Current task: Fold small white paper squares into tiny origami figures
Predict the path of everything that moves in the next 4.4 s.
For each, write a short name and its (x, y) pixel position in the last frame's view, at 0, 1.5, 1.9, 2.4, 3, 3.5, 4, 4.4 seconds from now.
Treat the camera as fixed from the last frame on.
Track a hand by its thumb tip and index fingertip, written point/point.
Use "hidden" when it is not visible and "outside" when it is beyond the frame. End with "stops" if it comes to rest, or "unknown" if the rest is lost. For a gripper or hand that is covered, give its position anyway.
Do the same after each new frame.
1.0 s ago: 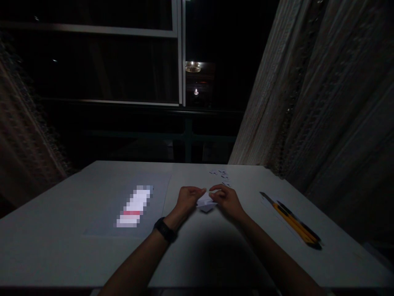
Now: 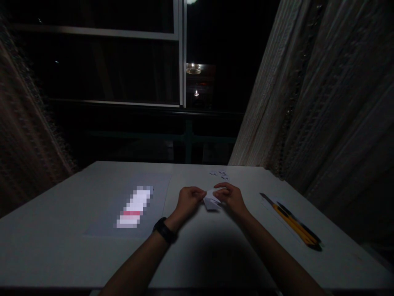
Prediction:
left hand: (206, 193)/(206, 196) (206, 193)/(209, 195) (207, 191)/(207, 193) (204, 189)/(204, 190) (208, 191)/(207, 189) (207, 190)/(206, 186) (209, 193)/(208, 204) (211, 194)/(207, 202)

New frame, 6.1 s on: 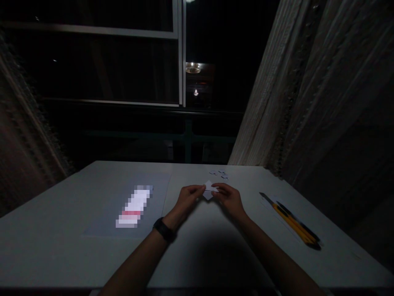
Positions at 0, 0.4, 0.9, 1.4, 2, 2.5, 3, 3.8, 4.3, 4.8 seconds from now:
small white folded paper: (208, 191) (204, 197) (205, 197) (206, 204) (209, 205) (209, 205) (209, 204) stops
left hand: (206, 187)/(208, 191) (203, 190)/(203, 186) (205, 190)/(204, 187) (208, 197)/(208, 196) (210, 201)/(210, 195) (211, 202)/(211, 194) (209, 201)/(209, 192) (210, 198)/(209, 190) (208, 197)/(206, 189) (210, 199)/(208, 190)
right hand: (213, 193)/(213, 188) (211, 198)/(208, 191) (212, 197)/(209, 193) (210, 206)/(207, 201) (212, 201)/(210, 201) (212, 203)/(213, 201) (212, 200)/(212, 199) (210, 194)/(211, 197) (208, 199)/(210, 198) (211, 206)/(215, 203)

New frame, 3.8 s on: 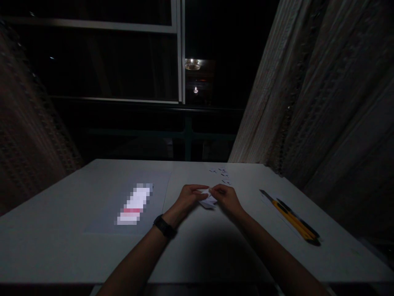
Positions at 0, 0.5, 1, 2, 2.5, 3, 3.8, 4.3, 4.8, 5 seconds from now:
left hand: (210, 195)/(209, 187) (208, 194)/(206, 187) (210, 197)/(208, 187) (210, 199)/(209, 191) (209, 198)/(208, 189) (209, 198)/(208, 189) (209, 197)/(209, 189) (207, 193)/(208, 195) (209, 194)/(210, 192) (209, 197)/(211, 190)
right hand: (210, 191)/(211, 194) (208, 196)/(210, 195) (211, 203)/(215, 200) (209, 197)/(213, 198) (209, 192)/(210, 196) (208, 192)/(211, 193) (208, 192)/(213, 200) (206, 198)/(208, 202) (208, 199)/(211, 199) (209, 199)/(212, 199)

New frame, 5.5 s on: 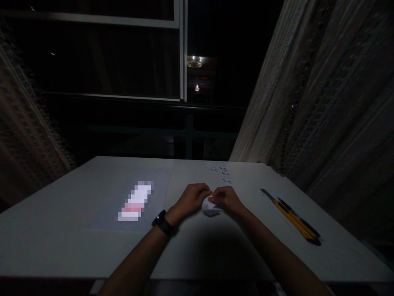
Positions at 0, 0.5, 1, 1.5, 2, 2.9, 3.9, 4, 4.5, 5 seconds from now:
left hand: (210, 192)/(212, 196) (209, 193)/(211, 197) (212, 194)/(213, 198) (214, 197)/(210, 200) (212, 197)/(212, 201) (212, 194)/(211, 198) (210, 191)/(209, 198) (210, 194)/(209, 199) (213, 201)/(208, 196) (212, 205)/(210, 195)

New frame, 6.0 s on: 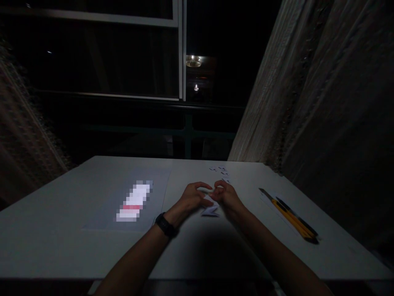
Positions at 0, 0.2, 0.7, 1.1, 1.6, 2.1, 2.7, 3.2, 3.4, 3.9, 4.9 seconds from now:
small white folded paper: (211, 208) (211, 207) (208, 206) (208, 197) (209, 196) (212, 201) (212, 211) (211, 211) (210, 208) (212, 207) (208, 192)
left hand: (214, 205)/(211, 190) (215, 206)/(212, 188) (212, 201)/(210, 189) (209, 188)/(208, 190) (210, 190)/(208, 192) (208, 189)/(206, 196) (213, 197)/(211, 201) (209, 200)/(212, 198) (210, 200)/(212, 195) (210, 198)/(213, 196) (205, 184)/(205, 191)
right hand: (210, 194)/(215, 187) (208, 194)/(216, 187) (207, 194)/(211, 187) (213, 188)/(211, 187) (205, 196)/(208, 190) (212, 192)/(210, 188) (211, 210)/(211, 197) (211, 204)/(210, 193) (212, 202)/(208, 191) (213, 201)/(207, 191) (207, 195)/(206, 185)

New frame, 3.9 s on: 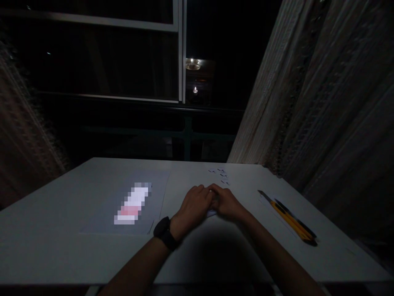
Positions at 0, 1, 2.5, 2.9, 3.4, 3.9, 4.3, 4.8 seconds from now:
small white folded paper: (211, 211) (207, 196) (207, 198) stops
left hand: (210, 203)/(212, 200) (205, 188)/(205, 195) (202, 191)/(202, 198) (202, 192)/(202, 198) (206, 193)/(206, 195) stops
right hand: (213, 205)/(207, 195) (207, 200)/(206, 189) (206, 203)/(205, 196) (206, 199)/(205, 198) (207, 200)/(203, 197) (208, 196)/(206, 199) (205, 200)/(203, 200) (203, 201)/(204, 202)

